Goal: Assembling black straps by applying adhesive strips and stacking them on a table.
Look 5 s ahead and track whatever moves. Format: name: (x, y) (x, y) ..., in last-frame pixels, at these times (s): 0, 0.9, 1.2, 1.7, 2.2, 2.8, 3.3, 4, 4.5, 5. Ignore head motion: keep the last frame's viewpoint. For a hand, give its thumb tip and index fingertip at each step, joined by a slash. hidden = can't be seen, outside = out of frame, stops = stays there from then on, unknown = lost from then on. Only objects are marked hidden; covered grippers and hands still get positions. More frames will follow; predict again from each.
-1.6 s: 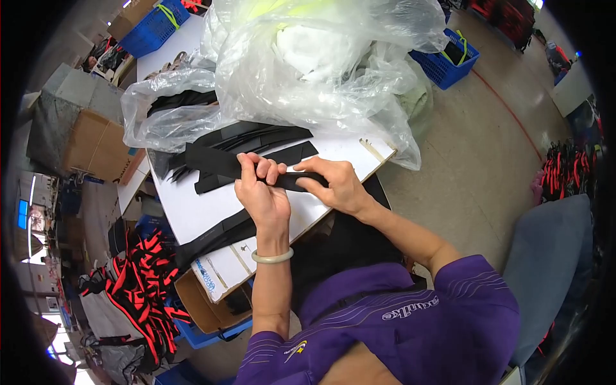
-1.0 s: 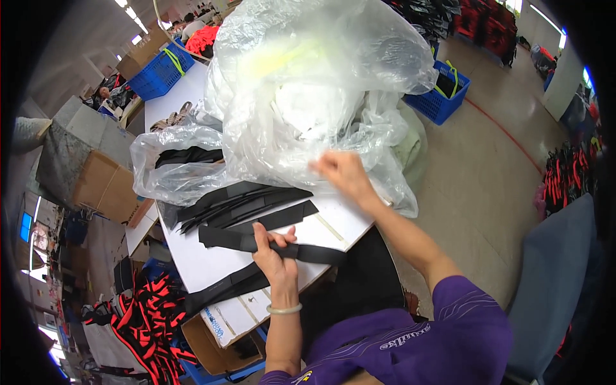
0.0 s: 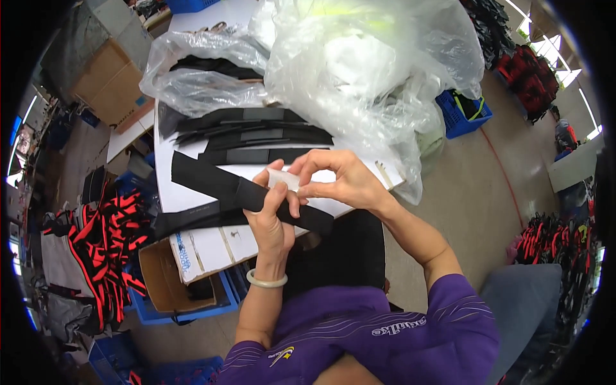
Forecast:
black fabric strap: (252, 195) (259, 206) (263, 208) (270, 211) (273, 209) (297, 223) (300, 218) (317, 183) (331, 200) (333, 201)
small translucent white strip: (284, 180) (297, 214) (304, 216) (299, 230) hidden hidden hidden hidden hidden hidden
left hand: (281, 183)/(280, 164) (219, 176)/(243, 188) unknown
right hand: (304, 194)/(306, 188) (300, 228)/(309, 217) (296, 223)/(308, 211) (300, 224)/(306, 216) (303, 221)/(312, 211) (327, 225)/(330, 216) (330, 225)/(334, 218) (348, 184)/(349, 175) (356, 216)/(351, 199) (356, 213)/(350, 201)

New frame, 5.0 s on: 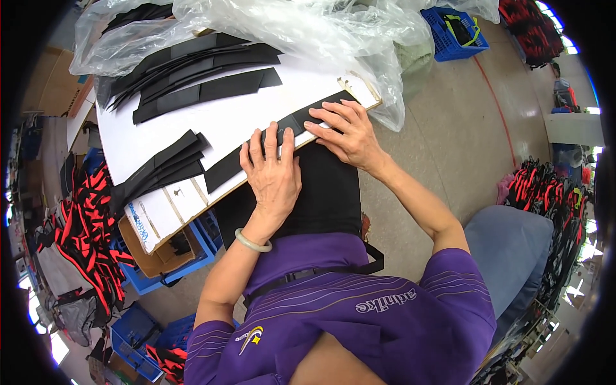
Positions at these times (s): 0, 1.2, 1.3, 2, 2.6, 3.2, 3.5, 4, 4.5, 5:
black fabric strap: (285, 130) (277, 140) (275, 138) (264, 146) (247, 180) (151, 164) (143, 163) (131, 162) stops
black fabric strap: (191, 95) (191, 95) (191, 95) (191, 95) (191, 95) (190, 96) (177, 96) (201, 113) (215, 126) (207, 116)
left hand: (292, 161)/(289, 131) (305, 150)/(295, 124) (305, 148)/(296, 123) (313, 154)/(311, 126) (294, 173)/(297, 151) (165, 166)/(155, 157) (162, 159)/(146, 147) (177, 129)/(177, 119) (197, 117)/(198, 107) (174, 97)/(186, 89)
right hand: (320, 141)/(309, 127) (249, 160)/(240, 148) (243, 161)/(236, 150) (226, 169)/(231, 158) (250, 116)/(252, 113) (199, 96)/(198, 85) (192, 96)/(193, 91) (224, 130)/(233, 105) (245, 146)/(249, 137) (252, 127)/(257, 114)

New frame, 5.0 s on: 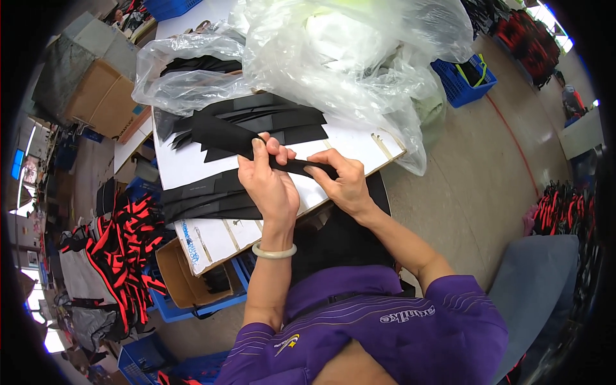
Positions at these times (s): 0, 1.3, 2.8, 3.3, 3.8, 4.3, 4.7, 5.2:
black fabric strap: (274, 159) (274, 167) (277, 157) (270, 180) (264, 176) (258, 179) stops
small translucent white strip: hidden hidden (290, 134) (286, 172) (297, 173) (299, 185) (300, 185) (292, 186)
left hand: (256, 139)/(265, 135) (262, 139)/(274, 155) (299, 142)/(288, 125) (303, 177)/(290, 167) (260, 155)/(265, 165) (217, 154)/(238, 160) (216, 155)/(240, 160) (216, 155)/(240, 166)
right hand: (310, 170)/(314, 160) (327, 100)/(326, 94) (313, 149)/(320, 138) (314, 185)/(313, 173) (290, 177)/(294, 164) (304, 190)/(313, 184) (304, 189)/(315, 183) (311, 195)/(317, 187)

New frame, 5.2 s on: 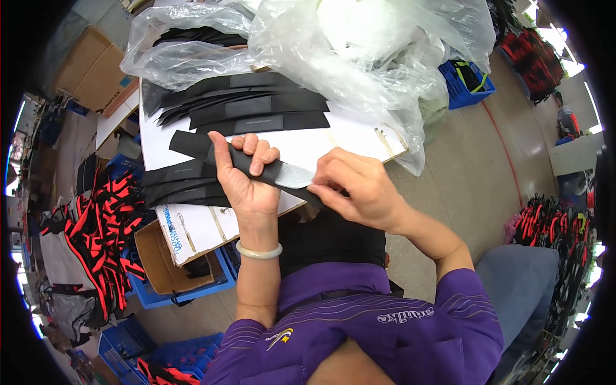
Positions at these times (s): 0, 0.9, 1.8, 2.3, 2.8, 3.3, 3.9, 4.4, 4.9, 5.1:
black fabric strap: (250, 165) (252, 163) (256, 160) (270, 161) (257, 156) (288, 176) (294, 169) (286, 161) (316, 171) (321, 170)
left hand: (209, 135)/(236, 150) (215, 134)/(239, 146) (219, 131)/(244, 140) (241, 126)/(261, 142) (223, 126)/(244, 132) (308, 168)/(305, 165) (260, 140)/(299, 161) (254, 133)/(292, 126) (325, 210)/(327, 175) (322, 205)/(326, 171)
right hand: (315, 189)/(324, 181) (303, 189)/(305, 179) (301, 190)/(304, 180) (300, 184)/(302, 178) (290, 198)/(282, 171) (311, 205)/(319, 199) (316, 205)/(318, 191) (324, 182)/(321, 159) (346, 174)/(343, 164) (357, 180)/(354, 161)

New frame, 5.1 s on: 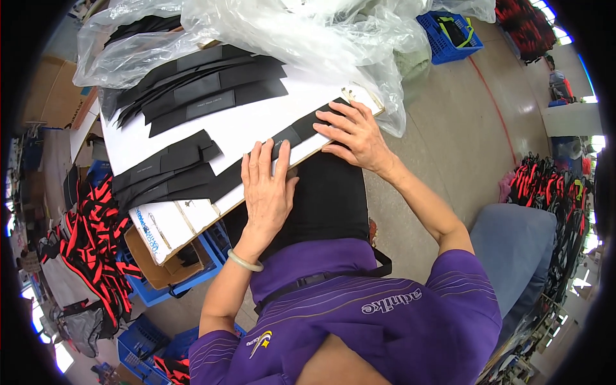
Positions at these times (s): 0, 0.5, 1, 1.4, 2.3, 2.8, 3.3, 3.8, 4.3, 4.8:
left hand: (291, 181)/(288, 144) (306, 172)/(300, 142) (307, 170)/(307, 139) (306, 169)/(306, 138) (304, 167)/(306, 138) (308, 166)/(307, 140) (316, 164)/(314, 136) (321, 162)/(315, 134) (324, 162)/(317, 135) (316, 162)/(309, 138)
right hand: (327, 148)/(320, 128) (333, 145)/(328, 130) (333, 144)/(329, 130) (334, 142)/(330, 128) (335, 142)/(331, 128) (304, 148)/(302, 137) (246, 179)/(245, 169) (238, 177)/(236, 168) (238, 178)/(236, 166) (231, 180)/(233, 171)

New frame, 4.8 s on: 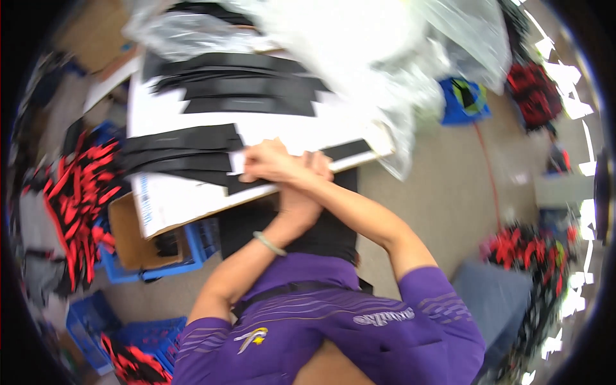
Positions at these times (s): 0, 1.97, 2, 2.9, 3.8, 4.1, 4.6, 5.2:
black fabric strap: (298, 166) (172, 142) stops
black fabric strap: (248, 105) (245, 118) (243, 116) (244, 110) (274, 104) (265, 107) (262, 126) (251, 128)
left hand: (323, 183)/(322, 160) (246, 111)/(263, 114) (247, 110)/(264, 113) (231, 95)/(248, 87) (265, 90)/(287, 92) (256, 72)/(271, 95) (252, 98)/(264, 123) (272, 105)/(269, 99)
right hand: (244, 178)/(247, 170) (288, 155)/(292, 151) (288, 153)/(291, 148) (279, 152)/(291, 122) (292, 148)/(301, 125) (298, 144)/(303, 125) (333, 40)/(342, 35) (288, 118)/(297, 112)

